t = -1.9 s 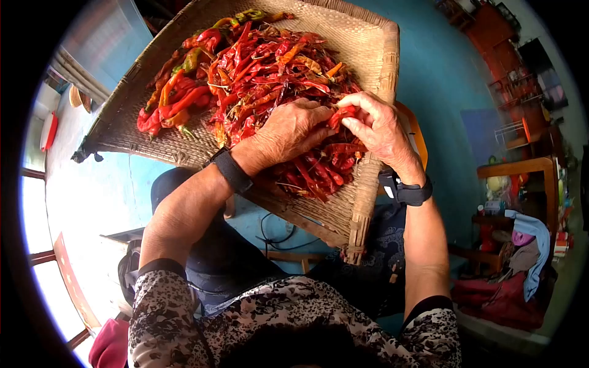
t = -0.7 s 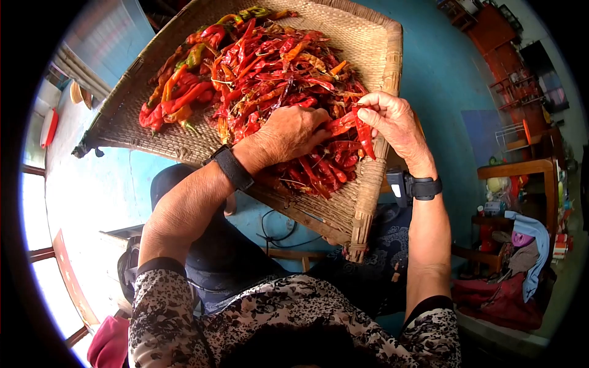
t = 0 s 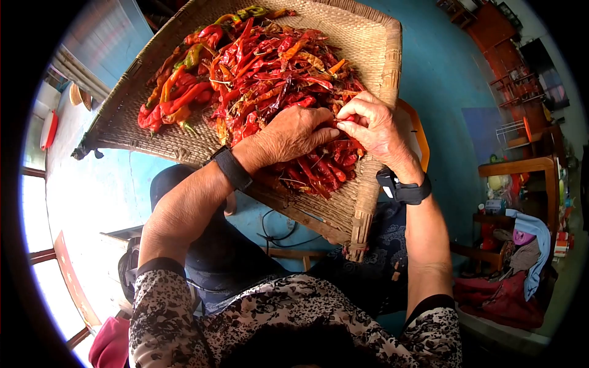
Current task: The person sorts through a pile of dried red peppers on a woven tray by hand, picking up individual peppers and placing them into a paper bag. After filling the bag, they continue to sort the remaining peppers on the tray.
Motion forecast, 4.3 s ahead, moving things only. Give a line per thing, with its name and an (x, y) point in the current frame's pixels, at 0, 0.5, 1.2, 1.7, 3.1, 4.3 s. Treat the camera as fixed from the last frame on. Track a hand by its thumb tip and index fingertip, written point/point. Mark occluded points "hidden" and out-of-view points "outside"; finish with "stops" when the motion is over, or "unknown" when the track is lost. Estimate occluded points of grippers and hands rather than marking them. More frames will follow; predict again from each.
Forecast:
left hand: (335, 133)/(329, 121) (333, 134)/(326, 123) (330, 133)/(323, 125) (326, 135)/(323, 127) (323, 136)/(320, 128) (321, 145)/(321, 133)
right hand: (340, 122)/(341, 116) (336, 127)/(337, 119) (335, 127)/(338, 125) (336, 133)/(338, 126) (331, 135)/(337, 132) (332, 141)/(339, 135)

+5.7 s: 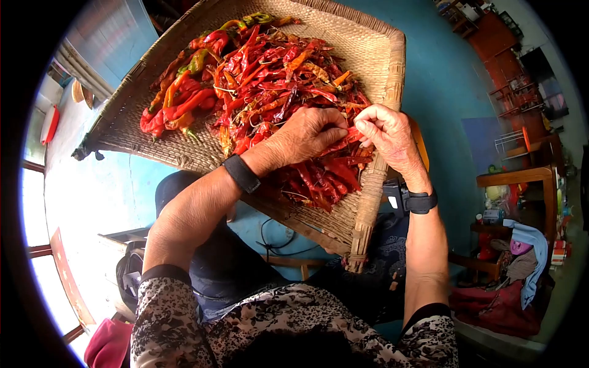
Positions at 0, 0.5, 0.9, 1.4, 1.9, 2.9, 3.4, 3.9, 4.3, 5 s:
broad red dried pepper: (345, 139) (357, 131) (384, 113) (415, 130) hidden hidden hidden hidden hidden hidden
long red dried pepper: hidden hidden hidden hidden (340, 127) (334, 136) (428, 105) hidden hidden hidden
left hand: (345, 132)/(341, 128) (338, 133)/(336, 124) (333, 143)/(334, 131) (323, 166)/(326, 153) (330, 133)/(326, 124) (329, 141)/(321, 133) (333, 152)/(328, 138) (327, 161)/(325, 154) (326, 143)/(322, 137) (328, 163)/(326, 156)
right hand: (356, 119)/(356, 122) (378, 109)/(377, 111) (412, 93)/(409, 93) (434, 111)/(438, 110) (342, 131)/(342, 123) (332, 146)/(345, 141) (421, 108)/(422, 113) (351, 153)/(349, 137) (352, 138)/(355, 143) (363, 138)/(362, 134)

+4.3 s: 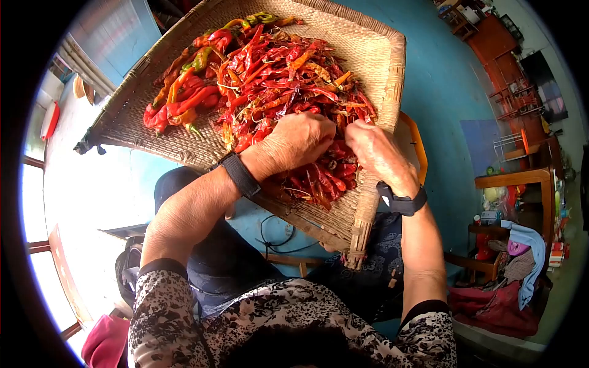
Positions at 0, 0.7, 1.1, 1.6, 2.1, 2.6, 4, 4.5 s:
wrinkled red dried pepper: hidden hidden (343, 120) (403, 106) hidden hidden hidden hidden
thin red dried pepper: hidden hidden hidden hidden (354, 132) (410, 96) hidden hidden
thin orange-red dried pepper: hidden hidden hidden hidden hidden hidden (323, 113) (409, 102)
left hand: (327, 140)/(324, 134) (328, 161)/(327, 153) (329, 118)/(321, 114) (330, 106)/(329, 110) (337, 129)/(335, 127) (289, 97)/(285, 86) (316, 114)/(320, 106) (305, 135)/(323, 126)
right hand: (353, 136)/(356, 141) (363, 136)/(362, 132) (349, 133)/(353, 138) (398, 106)/(395, 108) (351, 134)/(355, 125) (419, 107)/(420, 108) (347, 114)/(345, 91) (418, 108)/(419, 106)

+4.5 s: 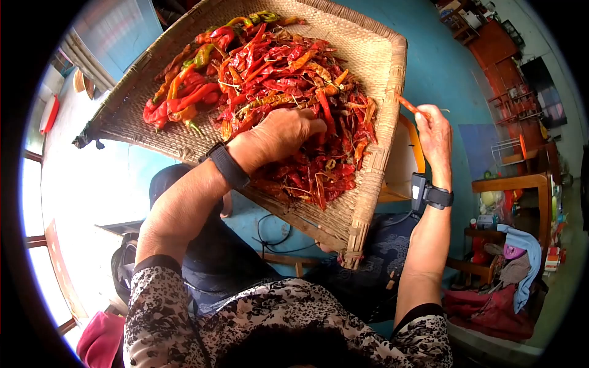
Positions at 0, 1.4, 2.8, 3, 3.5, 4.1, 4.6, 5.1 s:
orange dried pepper with long stem: hidden hidden hidden hidden hidden (353, 110) (450, 115) hidden
left hand: (305, 135)/(323, 126) (332, 110)/(321, 106) (328, 137)/(332, 131) (324, 128)/(329, 116) (314, 139)/(312, 132) (329, 105)/(324, 106) (319, 133)/(326, 125) (341, 127)/(337, 121)
right hand: (418, 111)/(419, 108) (418, 119)/(423, 118) (346, 128)/(344, 123) (359, 114)/(360, 112) (417, 128)/(421, 120) (356, 110)/(356, 110) (448, 116)/(449, 115) (367, 129)/(368, 112)

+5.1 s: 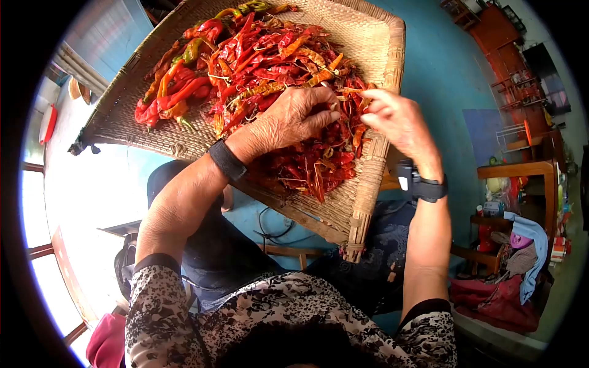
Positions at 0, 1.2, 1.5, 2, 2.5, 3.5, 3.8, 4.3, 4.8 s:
red dried peppers with stems: hidden (361, 106) (399, 109) hidden hidden hidden hidden hidden hidden
pale orange dried pepper: hidden hidden hidden hidden hidden (355, 87) (419, 79) hidden hidden
left hand: (336, 113)/(331, 107) (314, 102)/(314, 86) (307, 115)/(307, 98) (306, 111)/(309, 103) (297, 117)/(307, 103) (294, 123)/(302, 109) (311, 126)/(324, 118) (314, 125)/(320, 121) (317, 101)/(327, 81)
right hand: (364, 114)/(364, 97) (351, 110)/(362, 109) (403, 89)/(403, 98) (386, 110)/(389, 101) (336, 129)/(337, 133) (378, 109)/(371, 102) (429, 99)/(427, 94) (372, 111)/(368, 108) (352, 121)/(346, 119)

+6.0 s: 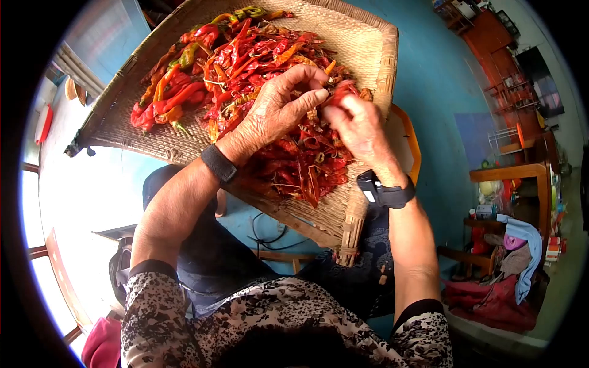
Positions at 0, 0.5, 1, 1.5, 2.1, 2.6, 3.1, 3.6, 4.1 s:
curved red dried pepper: (341, 93) (397, 115) hidden hidden hidden hidden hidden hidden hidden
small orange dried pepper piece: hidden hidden hidden (336, 124) (344, 117) (404, 130) hidden hidden hidden
left hand: (322, 92)/(326, 84) (310, 140)/(318, 126) (305, 136)/(309, 130) (325, 137)/(323, 125) (334, 125)/(323, 123) (314, 165)/(320, 149) (320, 137)/(317, 131) (310, 146)/(312, 140) (324, 136)/(326, 127)
right hand: (327, 107)/(330, 108) (398, 114)/(407, 116) (343, 134)/(341, 137) (344, 124)/(344, 121) (340, 121)/(343, 117) (406, 124)/(410, 123) (324, 137)/(336, 134) (381, 110)/(383, 108) (337, 141)/(339, 137)

